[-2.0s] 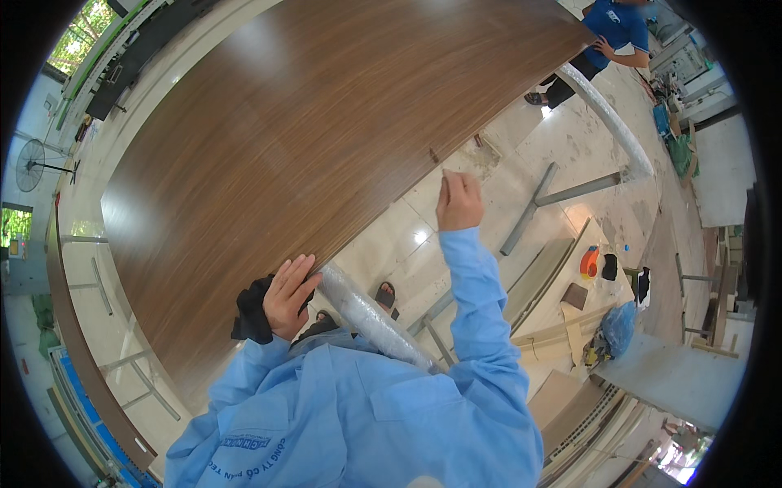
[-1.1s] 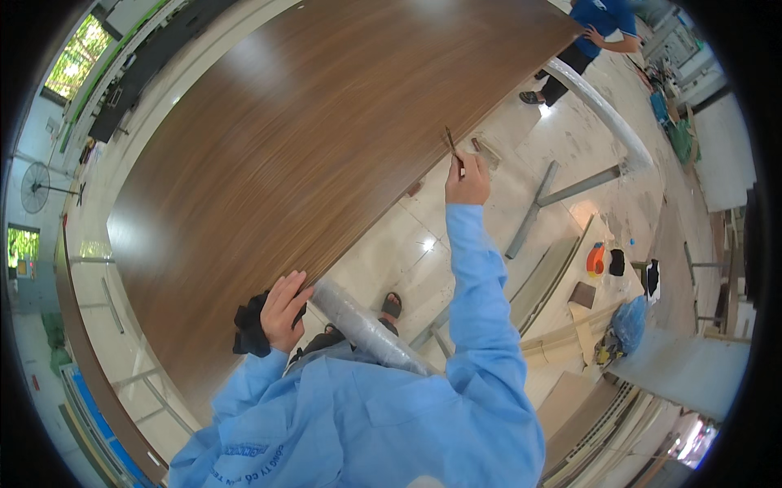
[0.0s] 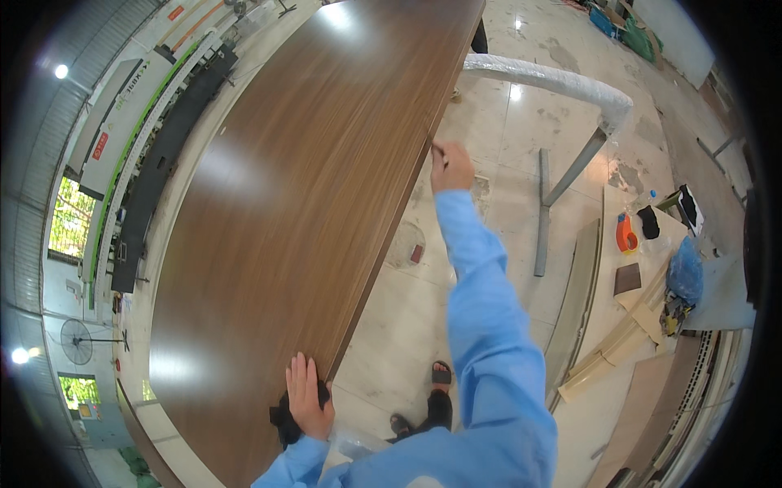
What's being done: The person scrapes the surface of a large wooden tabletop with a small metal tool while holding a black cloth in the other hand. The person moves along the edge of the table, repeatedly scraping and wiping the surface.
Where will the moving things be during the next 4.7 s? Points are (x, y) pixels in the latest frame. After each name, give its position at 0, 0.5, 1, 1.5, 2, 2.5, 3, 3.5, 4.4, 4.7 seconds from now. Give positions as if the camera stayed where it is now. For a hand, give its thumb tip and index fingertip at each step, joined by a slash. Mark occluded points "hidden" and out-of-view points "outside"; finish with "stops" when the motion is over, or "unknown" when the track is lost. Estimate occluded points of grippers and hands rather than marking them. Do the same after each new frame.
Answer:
small metal scraper blade: (434, 145) (456, 90) (422, 155) (457, 87) (474, 185) (481, 303) (474, 296) (499, 334) (352, 365) (325, 416)
black cloth: (286, 415) (284, 419) (286, 420) (284, 417) (291, 402) (381, 118) (398, 121) (351, 256) outside outside
left hand: (326, 385)/(311, 361) (320, 394)/(305, 367) (321, 395)/(305, 368) (320, 395)/(303, 368) (326, 382)/(307, 351) (418, 104)/(421, 73) (436, 96)/(434, 75) (392, 227)/(388, 196) outside/(271, 479) outside/(268, 483)
right hand: (435, 149)/(436, 145) (452, 97)/(455, 91) (427, 164)/(424, 158) (456, 90)/(458, 85) (394, 248)/(389, 241) (482, 313)/(485, 307) (474, 308)/(478, 301) (498, 350)/(502, 342) (360, 376)/(356, 372) (334, 424)/(328, 422)

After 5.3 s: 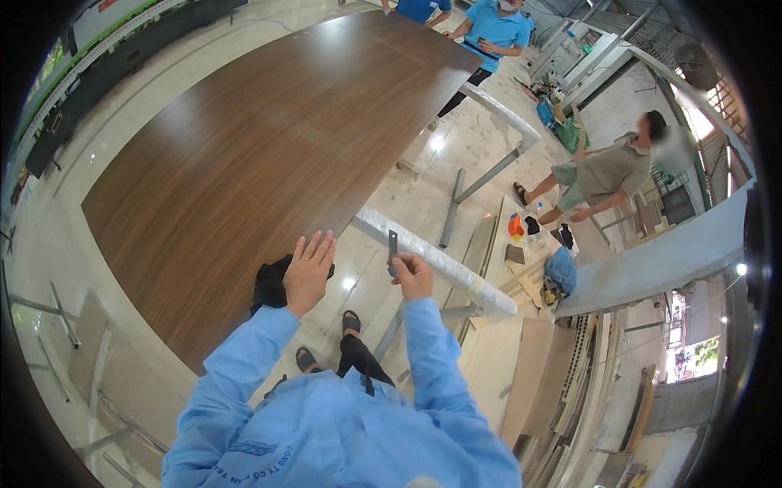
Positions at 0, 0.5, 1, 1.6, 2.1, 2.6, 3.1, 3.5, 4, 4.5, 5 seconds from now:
small metal scraper blade: (393, 248) (405, 198) (396, 174) (368, 205) (405, 163) (404, 162) (387, 186) (402, 164) (381, 194) (369, 205) (383, 185)
black cloth: (274, 283) (299, 250) (307, 240) (293, 257) (289, 263) (289, 259) (291, 259) (291, 257) (290, 257) (289, 259) (287, 263)
left hand: (321, 271)/(333, 241) (349, 240)/(362, 219) (356, 244)/(371, 220) (343, 257)/(359, 236) (343, 270)/(359, 239) (337, 259)/(356, 238) (339, 258)/(357, 237) (339, 259)/(357, 237) (339, 255)/(356, 237) (342, 256)/(357, 235) (341, 261)/(354, 241)
right hand: (394, 257)/(394, 254) (407, 207)/(405, 207) (402, 191)/(401, 182) (391, 202)/(384, 191) (410, 182)/(404, 173) (409, 177)/(403, 168) (406, 180)/(401, 175) (414, 170)/(410, 165) (400, 193)/(396, 188) (390, 200)/(385, 194) (395, 195)/(388, 189)

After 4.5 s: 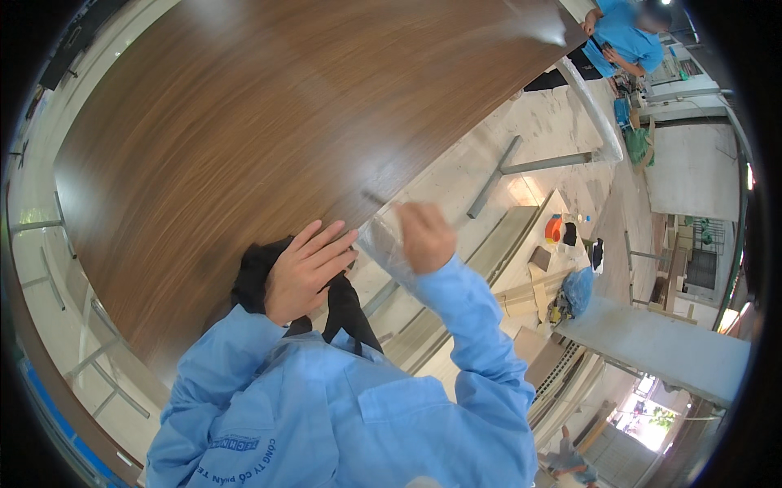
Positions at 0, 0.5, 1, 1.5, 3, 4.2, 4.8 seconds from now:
small metal scraper blade: (385, 203) (413, 183) (407, 179) (356, 221) (254, 339) (340, 231) (263, 322)
black cloth: (257, 273) (255, 275) (225, 324) (226, 324) (183, 391) (202, 384) (179, 393)
left hand: (327, 275)/(353, 254) (326, 280)/(348, 260) (287, 319)/(307, 300) (289, 325)/(307, 303) (222, 383)/(229, 367) (197, 372)/(193, 360) (156, 372)/(155, 360)
right hand: (417, 203)/(411, 194) (424, 201)/(418, 190) (409, 211)/(405, 199) (369, 240)/(363, 231) (283, 339)/(272, 333) (344, 256)/(344, 252) (278, 342)/(268, 334)

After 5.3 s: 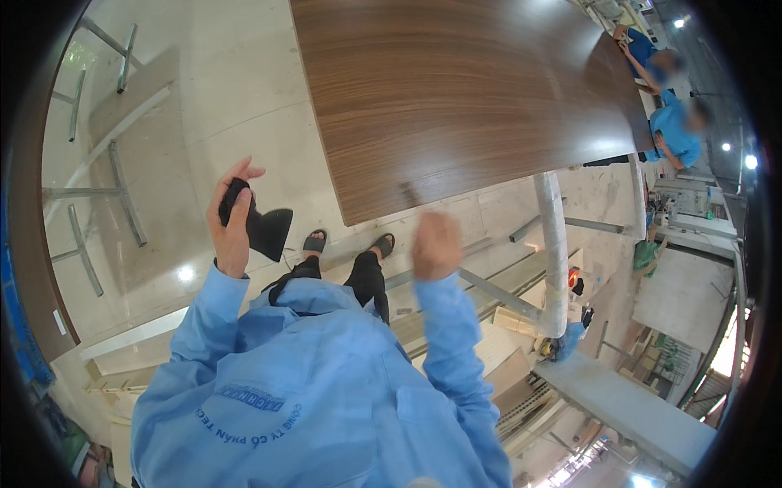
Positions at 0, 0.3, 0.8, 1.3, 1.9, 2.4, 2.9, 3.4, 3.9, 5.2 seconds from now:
small metal scraper blade: (419, 201) (449, 202) (382, 245) (532, 269) (556, 260) (554, 278) (584, 218) (622, 154) (623, 150) hidden
black cloth: (257, 221) (309, 193) (307, 186) (412, 152) (434, 173) (564, 137) (539, 139) (556, 138) (561, 140) (563, 144)
left hand: (247, 187)/(252, 163) (288, 165)/(295, 128) (336, 185)/(350, 138) (458, 179)/(499, 157) (430, 179)/(475, 144) (589, 154)/(598, 141) (553, 168)/(571, 163) (564, 163)/(574, 162) (567, 166)/(577, 166) (571, 168)/(585, 168)
right hand: (420, 228)/(418, 218) (447, 224)/(448, 213) (395, 263)/(394, 251) (524, 276)/(530, 273) (550, 267)/(554, 265) (547, 280)/(549, 280) (579, 224)/(581, 223) (619, 160)/(620, 157) (619, 158)/(620, 151) (609, 165)/(610, 159)

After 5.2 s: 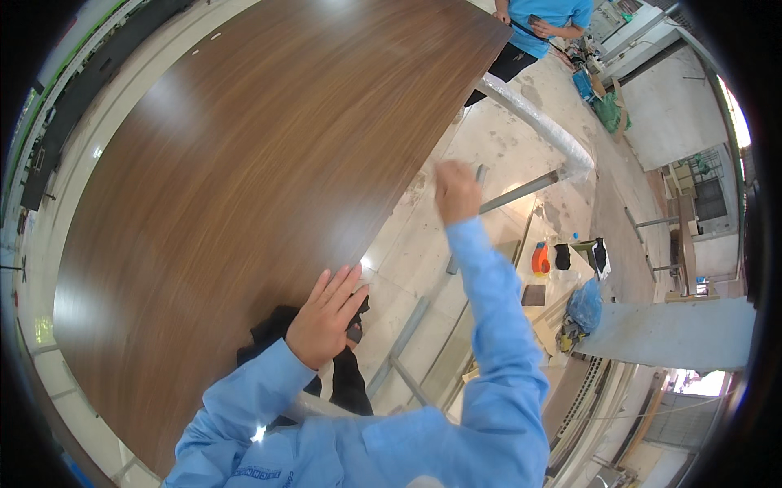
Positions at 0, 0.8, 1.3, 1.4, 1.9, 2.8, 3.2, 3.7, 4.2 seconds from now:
small metal scraper blade: hidden (338, 298) (314, 340) (322, 328) (365, 261) (310, 329) (420, 154) (412, 168) (394, 293)
black cloth: (281, 329) (218, 303) (218, 297) (218, 297) (218, 296) (213, 300) (210, 300) (208, 286) (314, 240)
left hand: (336, 320)/(361, 291) (210, 305)/(210, 271) (212, 298)/(210, 268) (213, 297)/(210, 268) (212, 295)/(211, 267) (206, 297)/(209, 268) (203, 300)/(207, 269) (203, 283)/(205, 251) (355, 232)/(368, 183)
right hand: (438, 180)/(431, 171) (375, 291)/(362, 284) (356, 324)/(343, 319) (383, 275)/(376, 271) (384, 269)/(377, 265) (352, 306)/(334, 298) (419, 169)/(419, 162) (403, 190)/(406, 186) (395, 308)/(399, 302)

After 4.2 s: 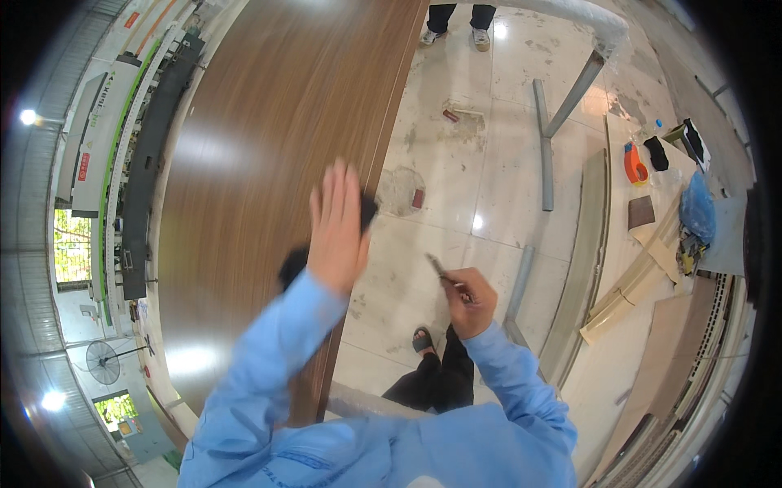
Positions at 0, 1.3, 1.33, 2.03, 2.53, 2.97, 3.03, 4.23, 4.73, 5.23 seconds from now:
small metal scraper blade: (439, 268) (505, 263) (501, 264) (488, 236) (672, 331) (576, 375) (576, 372) (662, 337) (672, 333) (687, 266)
black cloth: (320, 246) (371, 138) (378, 112) (366, 31) (336, 192) (317, 273) (317, 281) (309, 306) (328, 297) (353, 246)
left hand: (368, 219)/(349, 167) (367, 142)/(391, 95) (377, 110)/(396, 60) (422, 20)/(430, 6) (355, 178)/(365, 134) (342, 256)/(329, 223) (340, 266)/(323, 234) (320, 258)/(294, 245) (332, 266)/(304, 247) (359, 214)/(321, 200)
right hand: (446, 285)/(445, 278) (508, 276)/(510, 271) (504, 279)/(506, 273) (488, 248)/(490, 243) (660, 348)/(665, 343) (565, 388)/(573, 383) (568, 386)/(576, 380) (657, 350)/(660, 341) (667, 340)/(669, 335) (685, 278)/(687, 273)

